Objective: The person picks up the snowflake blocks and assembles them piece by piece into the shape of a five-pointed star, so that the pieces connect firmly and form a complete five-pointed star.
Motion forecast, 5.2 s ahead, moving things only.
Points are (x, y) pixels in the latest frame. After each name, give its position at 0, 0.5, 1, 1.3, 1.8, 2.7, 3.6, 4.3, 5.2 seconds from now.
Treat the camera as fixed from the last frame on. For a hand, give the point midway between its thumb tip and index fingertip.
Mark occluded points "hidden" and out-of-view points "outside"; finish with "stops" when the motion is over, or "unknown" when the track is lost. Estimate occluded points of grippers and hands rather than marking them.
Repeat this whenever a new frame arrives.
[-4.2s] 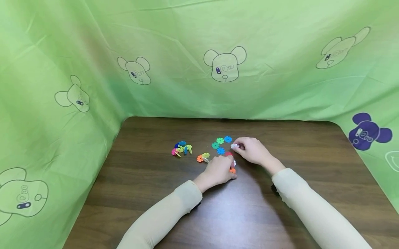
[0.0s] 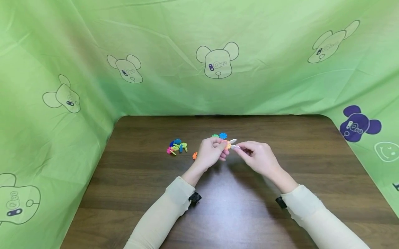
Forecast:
orange snowflake block: (228, 145) (228, 147) (223, 150) (218, 155) (204, 155) (203, 154) (210, 149) (211, 151) (179, 168)
white snowflake block: (233, 141) (232, 143) (228, 143) (222, 146) (208, 148) (209, 147) (217, 149) (217, 149) hidden
white snowflake block: (235, 147) (234, 147) (229, 148) (224, 152) (210, 153) (210, 153) (219, 156) (219, 157) (184, 168)
blue snowflake block: (223, 136) (223, 136) (223, 136) (223, 136) (223, 136) (223, 139) (223, 148) (222, 148) (188, 160)
left hand: (238, 144) (238, 145) (234, 146) (233, 150) (219, 152) (219, 150) (228, 153) (228, 151) (197, 160)
right hand: (245, 149) (243, 150) (239, 151) (233, 155) (238, 138) (235, 138) (236, 150) (234, 150) (219, 148)

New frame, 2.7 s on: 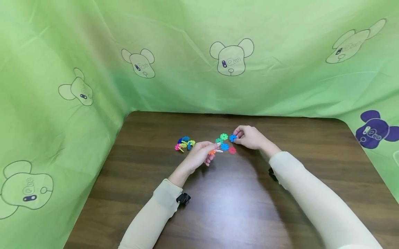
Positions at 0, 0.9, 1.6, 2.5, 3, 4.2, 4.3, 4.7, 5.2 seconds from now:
orange snowflake block: (212, 152) (219, 148) (220, 149) (186, 165) (169, 161) (211, 151) stops
white snowflake block: (218, 145) (226, 148) (226, 147) hidden hidden hidden hidden hidden hidden
white snowflake block: (219, 151) (228, 155) (228, 156) (191, 165) (174, 160) hidden hidden hidden hidden
blue snowflake block: (233, 138) (234, 147) (232, 147) (197, 158) (178, 153) (224, 152) stops
orange, yellow and white snowflake cluster: (205, 153) (205, 153) (205, 153) (205, 153) (205, 152) (243, 139) (243, 139) (236, 146) (232, 146)
left hand: (228, 149) (237, 152) (238, 151) (205, 158) (187, 152) (234, 155) stops
right hand: (245, 139) (245, 150) (244, 150) (228, 147) (215, 153) (241, 141) (242, 141) (241, 139) (238, 140)

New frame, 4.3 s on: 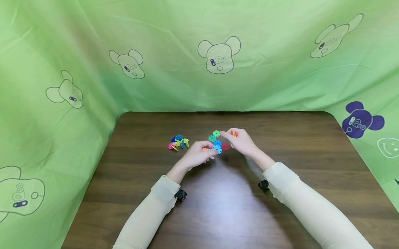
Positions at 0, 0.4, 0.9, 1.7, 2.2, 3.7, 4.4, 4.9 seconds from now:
orange snowflake block: (204, 149) (205, 149) (206, 149) hidden hidden (190, 159) (202, 161) (206, 163)
white snowflake block: hidden hidden hidden hidden hidden (196, 156) (209, 159) (213, 160)
blue snowflake block: (217, 149) (218, 149) (219, 149) (216, 152) (218, 153) (196, 146) (209, 149) (212, 150)
orange, yellow and white snowflake cluster: (234, 135) (228, 142) (224, 142) (221, 142) (223, 143) (194, 134) (207, 136) (207, 138)
left hand: (227, 151) (228, 151) (228, 151) (227, 155) (229, 157) (209, 138) (223, 139) (224, 139)
right hand: (234, 137) (233, 135) (230, 136) (229, 141) (230, 144) (236, 148) (230, 146) (230, 146)

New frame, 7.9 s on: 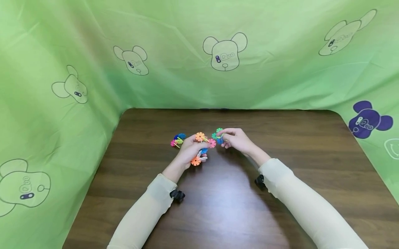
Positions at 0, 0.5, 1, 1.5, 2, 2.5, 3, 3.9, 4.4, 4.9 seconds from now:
orange snowflake block: (196, 161) (203, 160) (206, 161) (205, 163) (207, 164) (213, 173) (210, 176) (209, 171) (218, 170) (221, 171)
white snowflake block: hidden hidden hidden (208, 156) (208, 158) (212, 166) (209, 169) (206, 165) (213, 165) (216, 165)
white snowflake block: (203, 158) (210, 158) (213, 157) (212, 160) (214, 160) (219, 166) (214, 169) (211, 163) (218, 162) (222, 163)
blue snowflake block: (204, 151) (209, 150) (212, 150) (212, 152) (210, 151) (211, 159) (208, 161) (202, 159) (208, 159) (213, 160)
orange, yellow and white snowflake cluster: (201, 138) (205, 138) (206, 138) (205, 140) (206, 143) (204, 153) (203, 155) (192, 157) (198, 158) (203, 159)
red snowflake block: (212, 143) (216, 142) (218, 141) (217, 142) (215, 144) (215, 150) (211, 153) (201, 149) (206, 149) (210, 150)
yellow and teal snowflake cluster: (221, 136) (226, 135) (229, 135) (227, 137) (225, 135) (222, 140) (218, 142) (203, 138) (207, 138) (209, 137)
right hand: (230, 136) (234, 132) (236, 132) (233, 134) (232, 134) (229, 138) (228, 133) (229, 144) (228, 150) (231, 150)

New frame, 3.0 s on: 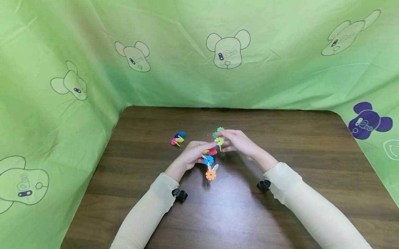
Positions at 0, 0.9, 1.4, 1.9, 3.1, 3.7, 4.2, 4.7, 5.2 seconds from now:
orange snowflake block: (211, 175) (210, 169) (218, 169) (222, 170) (222, 171) (194, 181) (192, 181) (196, 177) (216, 171)
white snowflake block: (209, 167) (206, 164) (213, 164) (217, 164) (216, 166) (189, 177) (186, 176) (191, 172) (210, 166)
white snowflake block: (215, 168) (212, 162) (219, 161) (223, 162) (221, 162) (194, 173) (191, 172) (195, 168) (215, 163)
blue snowflake block: (208, 160) (202, 157) (209, 157) (213, 159) (212, 160) (184, 171) (182, 171) (186, 166) (206, 160)
orange, yellow and white snowflake cluster: (204, 154) (193, 155) (199, 157) (203, 157) (201, 161) (174, 171) (171, 171) (176, 167) (195, 160)
red snowflake block: (212, 151) (201, 148) (207, 148) (211, 148) (208, 151) (181, 162) (178, 160) (182, 157) (203, 152)
yellow and teal snowflake cluster: (219, 141) (203, 136) (208, 136) (210, 136) (206, 138) (179, 149) (177, 149) (181, 144) (202, 138)
blue snowflake block: hidden (220, 141) (218, 146) (220, 146) (216, 147) (189, 156) (186, 156) (191, 152) (212, 146)
dark blue, teal and yellow snowflake cluster: (181, 135) (181, 135) (181, 135) (181, 135) (181, 135) (181, 135) (180, 134) (191, 131) (217, 133)
left hand: (227, 146) (214, 141) (219, 141) (225, 140) (223, 143) (196, 153) (192, 153) (198, 149) (220, 146)
right hand: (229, 132) (230, 142) (229, 148) (231, 149) (229, 148) (204, 134) (192, 132) (203, 130) (226, 131)

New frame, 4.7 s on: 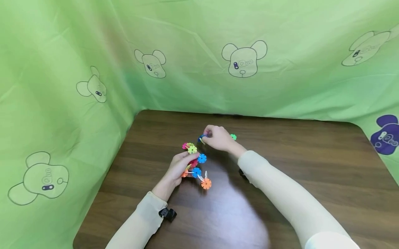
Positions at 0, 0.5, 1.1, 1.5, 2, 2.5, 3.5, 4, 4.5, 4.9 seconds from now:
orange snowflake block: (206, 184) (226, 180) (236, 175) (238, 171) (240, 170) (241, 171) (237, 162) (246, 153) (239, 160) (236, 154)
white snowflake block: (201, 178) (220, 173) (231, 170) (232, 167) (234, 167) (235, 167) hidden hidden hidden (231, 158)
white snowflake block: (206, 175) (226, 171) (236, 166) (237, 163) (238, 162) (239, 163) hidden hidden hidden (229, 151)
blue snowflake block: (196, 172) (216, 168) (226, 164) (227, 162) (228, 162) (229, 162) (225, 155) (233, 159) (230, 162) (226, 161)
orange, yellow and white snowflake cluster: (186, 172) (205, 167) (215, 165) (216, 164) (217, 164) (218, 165) (216, 163) (227, 170) (227, 175) (223, 173)
red snowflake block: (193, 163) (213, 160) (223, 157) (223, 155) (224, 156) (224, 157) (219, 154) (223, 158) (220, 164) (216, 163)
yellow and teal snowflake cluster: (193, 150) (213, 146) (220, 143) (220, 142) (219, 142) (218, 142) (209, 140) (214, 153) (212, 163) (207, 162)
blue snowflake block: (202, 158) (223, 154) (231, 150) (231, 149) (231, 147) (230, 147) (222, 140) (223, 148) (218, 155) (213, 153)
dark blue, teal and yellow snowflake cluster: (203, 138) (229, 141) (243, 145) (245, 146) (244, 143) (243, 143) (232, 135) (229, 139) (220, 143) (215, 142)
left hand: (209, 156) (231, 154) (239, 151) (239, 149) (240, 149) (240, 149) (231, 142) (231, 148) (233, 148) (228, 147)
right hand: (214, 137) (238, 139) (251, 144) (250, 145) (252, 140) (250, 140) (243, 151) (246, 152) (243, 150) (246, 136)

